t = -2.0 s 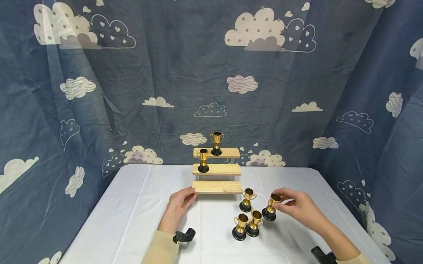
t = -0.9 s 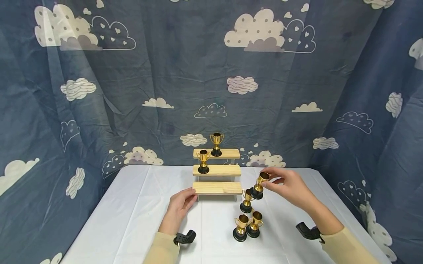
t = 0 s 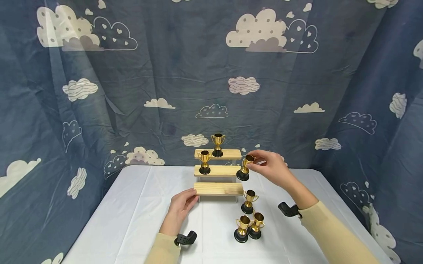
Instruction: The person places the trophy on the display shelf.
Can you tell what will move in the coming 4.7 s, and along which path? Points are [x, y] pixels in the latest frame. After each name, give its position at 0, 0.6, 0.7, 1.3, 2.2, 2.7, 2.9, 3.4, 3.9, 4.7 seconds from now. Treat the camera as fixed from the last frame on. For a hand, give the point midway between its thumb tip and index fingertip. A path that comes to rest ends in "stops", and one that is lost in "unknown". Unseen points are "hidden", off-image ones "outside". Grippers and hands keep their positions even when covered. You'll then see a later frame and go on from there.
small gold trophy with black base: [245, 168] [238, 160] [235, 159] [230, 158] [231, 163] stops
right hand: [252, 160] [243, 153] [240, 152] [235, 150] [236, 154] [236, 154] [236, 154] [239, 152] [247, 152] [257, 171]

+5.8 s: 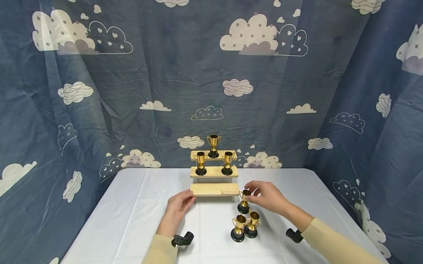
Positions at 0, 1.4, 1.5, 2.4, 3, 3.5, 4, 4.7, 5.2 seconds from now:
small gold trophy with black base: [245, 202] [245, 202] [245, 202] [245, 201] [246, 199] [246, 197] [245, 195] [239, 190] [232, 186]
right hand: [249, 193] [250, 194] [250, 194] [252, 193] [253, 190] [253, 189] [253, 186] [246, 181] [240, 177]

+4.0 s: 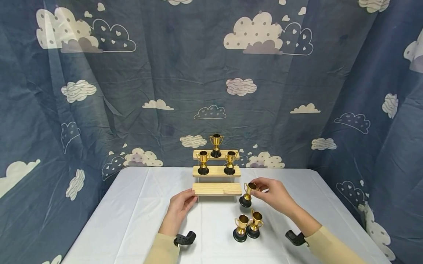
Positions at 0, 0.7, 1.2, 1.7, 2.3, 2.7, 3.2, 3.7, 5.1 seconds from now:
small gold trophy with black base: [248, 195] [241, 190] [235, 186] [228, 180] [219, 174] [211, 174] [205, 179] stops
right hand: [255, 187] [249, 181] [243, 177] [236, 172] [227, 166] [218, 166] [211, 171] stops

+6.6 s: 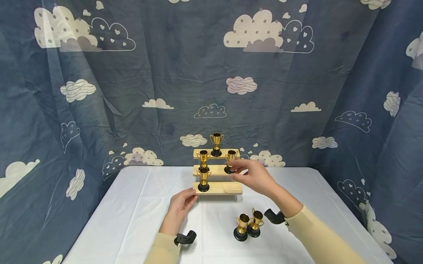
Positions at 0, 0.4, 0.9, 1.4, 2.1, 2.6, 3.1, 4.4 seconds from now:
small gold trophy with black base: [242, 227] [242, 227] [242, 227] [242, 227] [242, 227] [242, 228] [242, 228] [234, 199]
right hand: [234, 170] [242, 177] [246, 192] [247, 206] [245, 216] [246, 219] [246, 220] [239, 189]

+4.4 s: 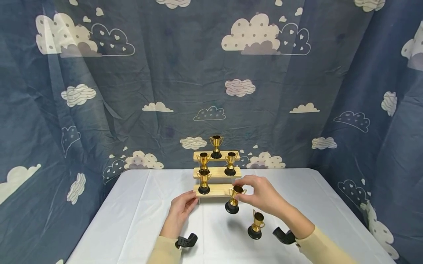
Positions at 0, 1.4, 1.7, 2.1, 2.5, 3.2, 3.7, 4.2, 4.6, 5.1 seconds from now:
small gold trophy with black base: [234, 200] [222, 179] [221, 180] stops
right hand: [239, 190] [226, 169] [223, 171] [222, 172] [222, 172] [223, 173] [223, 173] [230, 171] [240, 174] [251, 186]

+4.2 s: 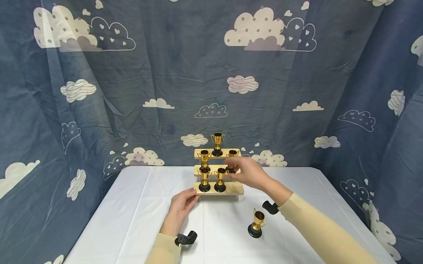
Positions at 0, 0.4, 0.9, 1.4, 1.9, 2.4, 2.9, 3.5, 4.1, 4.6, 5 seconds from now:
small gold trophy with black base: [256, 224] [256, 224] [256, 224] [256, 224] [256, 224] [257, 225] [258, 225] [257, 223] [257, 217] [256, 209] [253, 199]
right hand: [231, 169] [242, 173] [252, 185] [261, 197] [261, 211] [260, 217] [262, 219] [261, 215] [263, 209] [262, 200] [260, 189]

